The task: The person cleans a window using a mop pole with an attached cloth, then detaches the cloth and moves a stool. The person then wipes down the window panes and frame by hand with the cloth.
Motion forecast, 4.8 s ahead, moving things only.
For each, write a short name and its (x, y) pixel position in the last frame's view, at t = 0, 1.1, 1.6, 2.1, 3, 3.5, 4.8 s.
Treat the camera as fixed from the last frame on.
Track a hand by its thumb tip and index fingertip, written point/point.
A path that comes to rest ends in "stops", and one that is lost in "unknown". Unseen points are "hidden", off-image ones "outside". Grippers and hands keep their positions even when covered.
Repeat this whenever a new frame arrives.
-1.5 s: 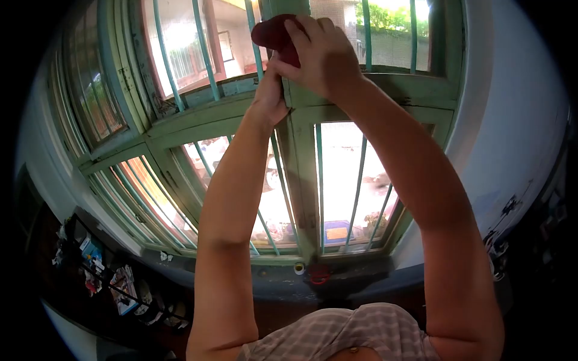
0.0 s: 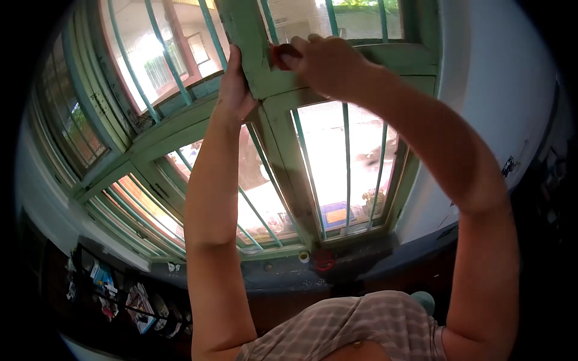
red cloth: (284, 56) (390, 42) (418, 37) outside (418, 64) (361, 68) (558, 224)
green-framed window sash: (334, 22) (339, 12) (345, 9) (343, 7) (339, 6) (335, 13) (526, 59)
left hand: (232, 47)/(267, 44) (233, 46)/(272, 45) (233, 44)/(273, 45) (234, 47)/(271, 46) (232, 44)/(274, 44) (230, 45)/(272, 46) (513, 104)/(528, 115)
right hand: (310, 68)/(294, 57) (398, 51)/(385, 38) (423, 49)/(420, 47) outside (369, 37)/(364, 27) (358, 64)/(349, 54) unknown

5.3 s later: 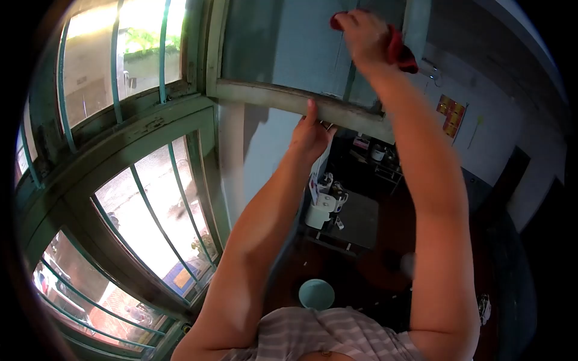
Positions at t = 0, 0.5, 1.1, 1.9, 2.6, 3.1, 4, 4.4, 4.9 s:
red cloth: (396, 47) (342, 37) (367, 93) (373, 90) (362, 110) (379, 116) (383, 76) (401, 156) (279, 85)
green-framed window sash: (307, 52) (309, 55) (314, 57) (312, 66) (310, 71) (310, 71) (311, 69) (309, 72) (314, 60)
left hand: (308, 101)/(325, 98) (300, 103)/(322, 93) (303, 101)/(327, 97) (333, 101)/(366, 97) (329, 102)/(365, 98) (318, 107)/(352, 99) (315, 109)/(355, 100) (312, 106)/(354, 100) (316, 114)/(345, 103)
right hand: (348, 30)/(341, 18) (330, 11)/outside (348, 109)/(347, 93) (384, 103)/(377, 99) (375, 114)/(366, 109) (383, 136)/(378, 122) (383, 95)/(379, 87) (369, 124)/(362, 118) (282, 101)/(279, 94)

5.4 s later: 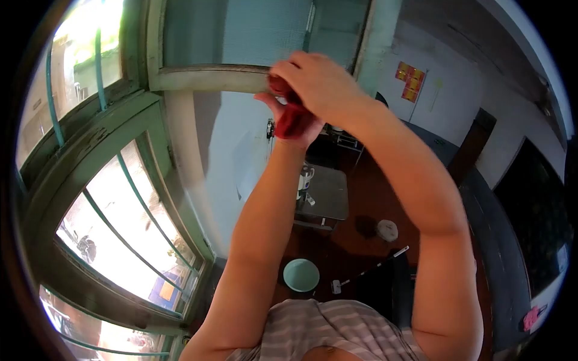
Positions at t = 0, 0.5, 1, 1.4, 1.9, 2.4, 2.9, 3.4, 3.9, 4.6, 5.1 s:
red cloth: (291, 110) (347, 28) (304, 75) (250, 70) (347, 30) (312, 82) (274, 68) (274, 13) (263, 8) (335, 40) (357, 90)
left hand: (255, 95)/(302, 69) (252, 94)/(309, 69) (257, 95)/(309, 71) (308, 99)/(303, 86) (252, 95)/(308, 70) (253, 95)/(306, 72) (258, 95)/(296, 75) (250, 96)/(305, 76) (252, 94)/(306, 77) stops
right hand: (294, 88)/(280, 75) (351, 50)/(339, 41) (309, 82)/(306, 71) (254, 92)/(249, 85) (365, 49)/(352, 40) (310, 95)/(310, 79) (267, 94)/(266, 83) (274, 35)/(269, 25) (266, 16)/(260, 9) outside (316, 46)/(309, 39)

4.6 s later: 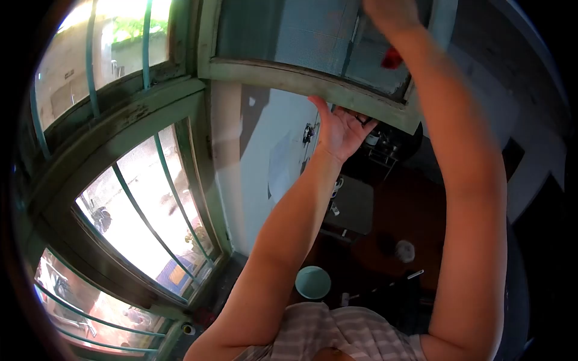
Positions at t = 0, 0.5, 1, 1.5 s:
red cloth: (392, 58) (409, 111) (324, 55) (403, 146)
left hand: (307, 96)/(359, 89) (309, 96)/(361, 87) (310, 96)/(361, 88) (322, 123)/(347, 127)
right hand: outside (376, 62)/(369, 53) (334, 78)/(332, 73) (415, 157)/(405, 139)

